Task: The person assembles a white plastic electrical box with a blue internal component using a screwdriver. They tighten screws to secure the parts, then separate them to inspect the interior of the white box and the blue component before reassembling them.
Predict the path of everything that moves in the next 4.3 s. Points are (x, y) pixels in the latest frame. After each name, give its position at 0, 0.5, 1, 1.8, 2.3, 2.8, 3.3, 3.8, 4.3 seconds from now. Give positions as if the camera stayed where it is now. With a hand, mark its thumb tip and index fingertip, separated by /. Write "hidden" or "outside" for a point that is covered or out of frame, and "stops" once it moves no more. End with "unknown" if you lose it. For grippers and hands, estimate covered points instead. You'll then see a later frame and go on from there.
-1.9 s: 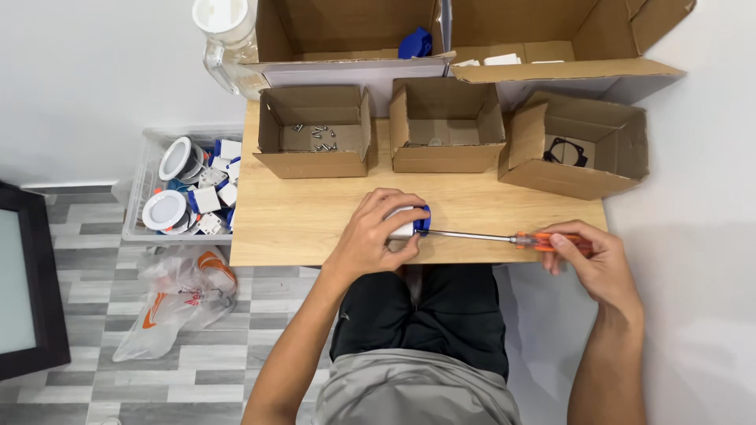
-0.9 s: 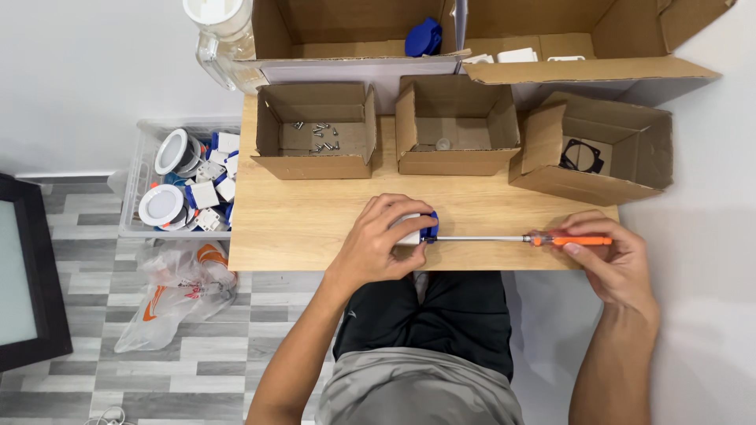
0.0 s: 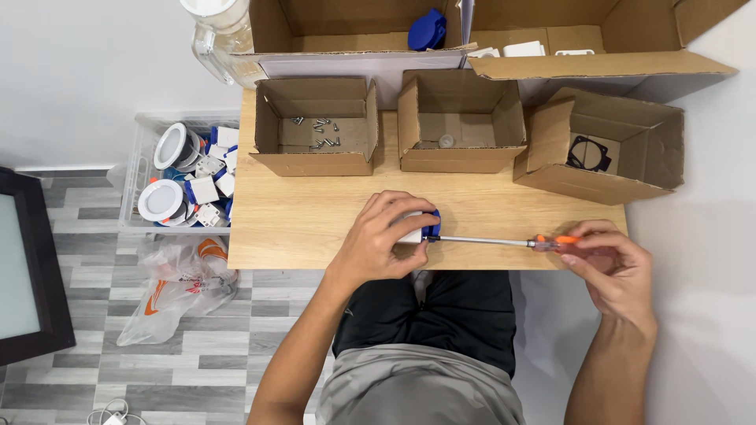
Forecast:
orange-handled screwdriver: (527, 243) (526, 246) (525, 250) (530, 257) (528, 254) (530, 259) (537, 265) (534, 255) (539, 260)
left hand: (424, 238)/(436, 222) (425, 238)/(436, 223) (424, 238)/(436, 223) (424, 240)/(436, 224) (426, 245)/(430, 226) (407, 229)/(414, 228) (340, 127)/(342, 119) (430, 256)/(423, 202) (422, 257)/(431, 229)
right hand: (567, 259)/(578, 248) (571, 252)/(569, 243) (578, 241)/(559, 242) (574, 279)/(582, 270) (575, 282)/(587, 275) (577, 289)/(588, 280) (580, 295)/(589, 287) (577, 291)/(586, 280) (605, 279)/(605, 272)

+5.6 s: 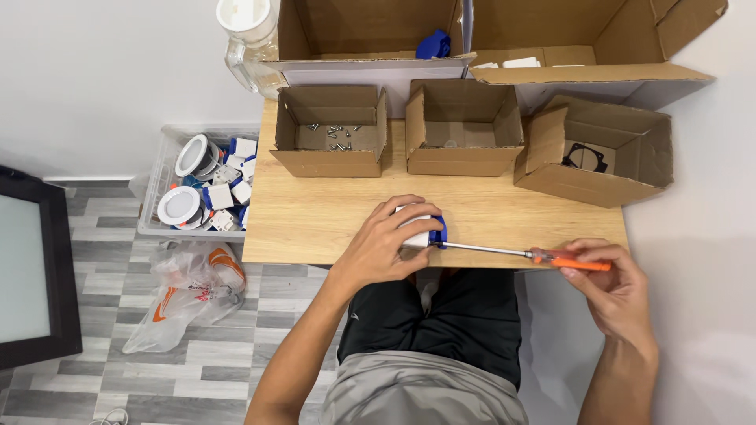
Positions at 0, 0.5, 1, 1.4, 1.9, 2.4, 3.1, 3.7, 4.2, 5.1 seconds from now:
orange-handled screwdriver: (527, 254) (526, 259) (525, 255) (528, 254) (529, 257) (527, 256) (524, 263) (520, 273) (521, 271) (531, 262)
left hand: (427, 246)/(440, 230) (425, 246)/(439, 229) (424, 246)/(439, 229) (427, 246)/(440, 228) (427, 246)/(440, 228) (425, 245)/(438, 228) (424, 247)/(438, 229) (424, 248)/(433, 233) (420, 243)/(427, 240) (424, 245)/(427, 243)
right hand: (567, 275)/(580, 263) (569, 260)/(557, 259) (559, 276)/(566, 238) (572, 267)/(572, 251) (579, 255)/(566, 257) (575, 267)/(568, 237) (574, 263)/(558, 256) (571, 277)/(554, 271) (555, 300)/(570, 283) (579, 285)/(589, 276)

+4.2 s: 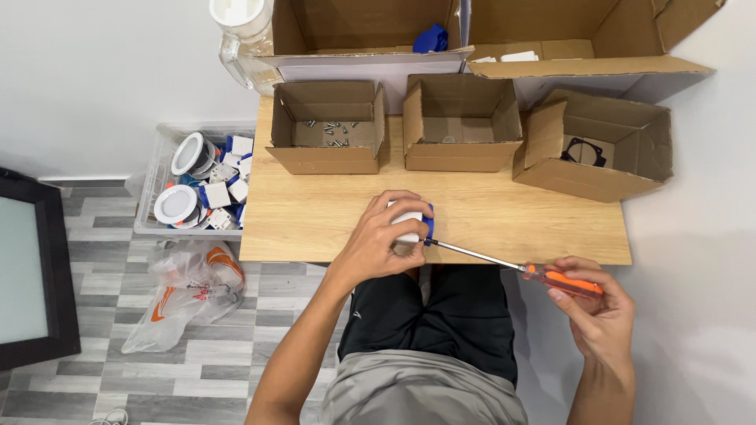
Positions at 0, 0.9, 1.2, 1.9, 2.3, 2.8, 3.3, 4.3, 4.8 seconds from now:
orange-handled screwdriver: (520, 268) (530, 257) (533, 236) (525, 202) (522, 202) (510, 204) (490, 207) (484, 204) (484, 204)
white plastic electrical box: (409, 226) (407, 230) (404, 227) (411, 224) (411, 224) (411, 222) (413, 222) (352, 203) (348, 203)
blue and black lidded socket: (428, 223) (429, 229) (425, 225) (436, 227) (436, 227) (437, 225) (433, 224) (449, 228) (446, 231)
small silver screw: (424, 240) (426, 241) (425, 238) (388, 188) hidden hidden hidden hidden hidden
left hand: (418, 241)/(424, 237) (422, 243)/(425, 241) (424, 239)/(422, 240) (384, 186)/(387, 187) (338, 119)/(354, 111) (411, 210)/(408, 191) (409, 209)/(422, 200) (342, 192)/(357, 178) (423, 234)/(437, 215)
right hand: (554, 296)/(568, 279) (577, 281)/(588, 272) (590, 246)/(602, 235) (575, 202)/(582, 201) (568, 203)/(576, 202) (541, 225)/(553, 210) (512, 224)/(527, 202) (444, 255)/(453, 206) (446, 254)/(443, 211)

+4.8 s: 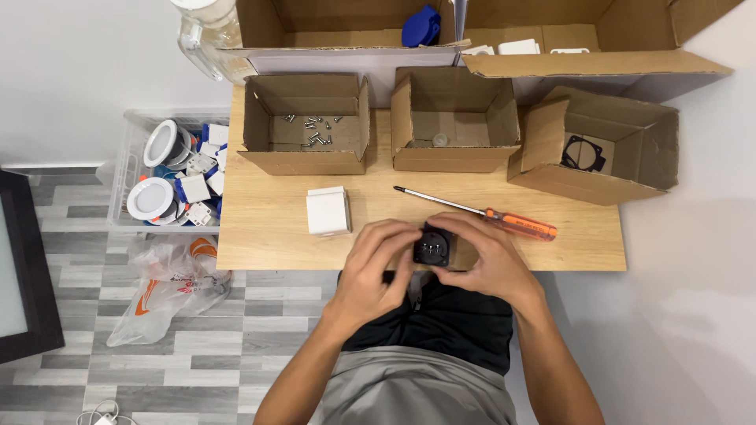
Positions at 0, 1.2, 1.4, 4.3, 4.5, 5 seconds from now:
black rubber gasket: (432, 246) hidden hidden (580, 148) stops
left hand: (408, 250)/(422, 231) (426, 250)/(423, 207) (423, 252)/(421, 211) outside/(471, 421) outside outside/(476, 422)
right hand: (433, 267)/(430, 223) (439, 231)/(435, 225) (434, 228)/(430, 225) (549, 220)/(562, 203) (524, 225)/(540, 209) (499, 237)/(511, 223)

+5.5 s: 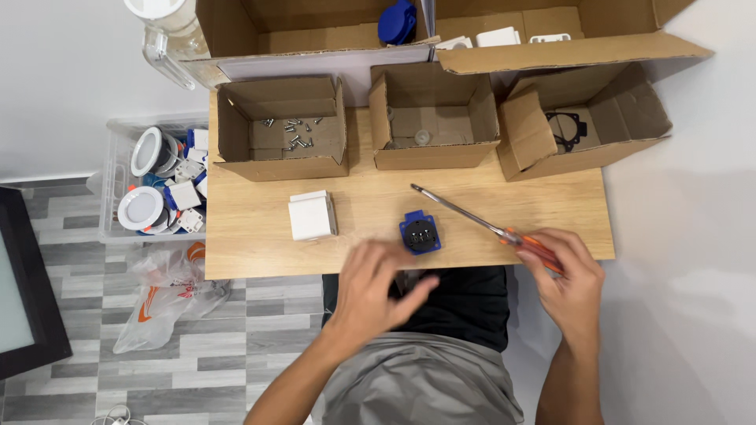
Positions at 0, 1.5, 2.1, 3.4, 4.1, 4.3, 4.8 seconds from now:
orange-handled screwdriver: (491, 228) (505, 294) (505, 298) (501, 302) (498, 299) (496, 300) (505, 301)
blue and black lidded socket: (419, 234) (419, 257) (418, 260) (415, 254) stops
left hand: (432, 285)/(416, 263) (437, 266)/(427, 236) (434, 272)/(424, 240) (431, 268)/(423, 237) stops
right hand: (515, 250)/(526, 237) (524, 316)/(532, 297) (524, 319)/(528, 297) (518, 315)/(522, 299) (517, 327)/(517, 297) (513, 326)/(516, 299) (526, 318)/(531, 300)

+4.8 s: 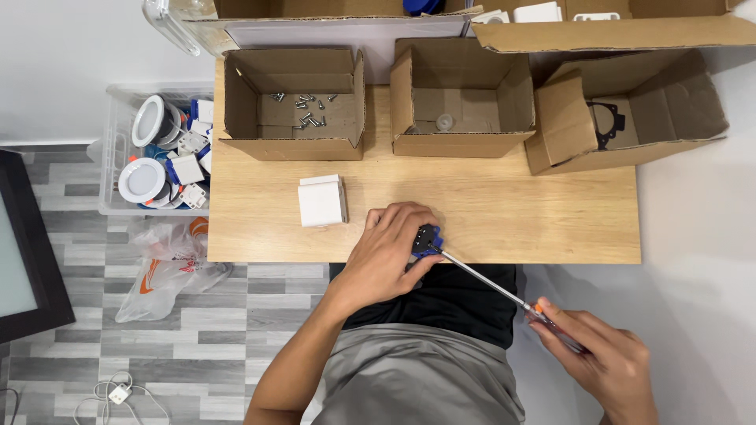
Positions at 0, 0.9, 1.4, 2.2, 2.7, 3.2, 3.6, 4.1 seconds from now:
orange-handled screwdriver: (517, 300) (506, 297) (502, 298) (505, 231) (472, 214) (479, 208) stops
blue and black lidded socket: (425, 241) (424, 242) (424, 240) (424, 249) (455, 240) (543, 108) outside (572, 22)
left hand: (442, 258)/(436, 226) (435, 260)/(432, 224) (438, 258)/(433, 221) (439, 278)/(441, 227) (474, 279)/(478, 201) outside/(640, 14) outside outside
right hand: (538, 319)/(546, 301) (520, 312)/(531, 297) (517, 318)/(525, 300) (524, 250)/(519, 238) (489, 238)/(480, 216) (521, 222)/outside (505, 107)/outside (581, 100)/outside

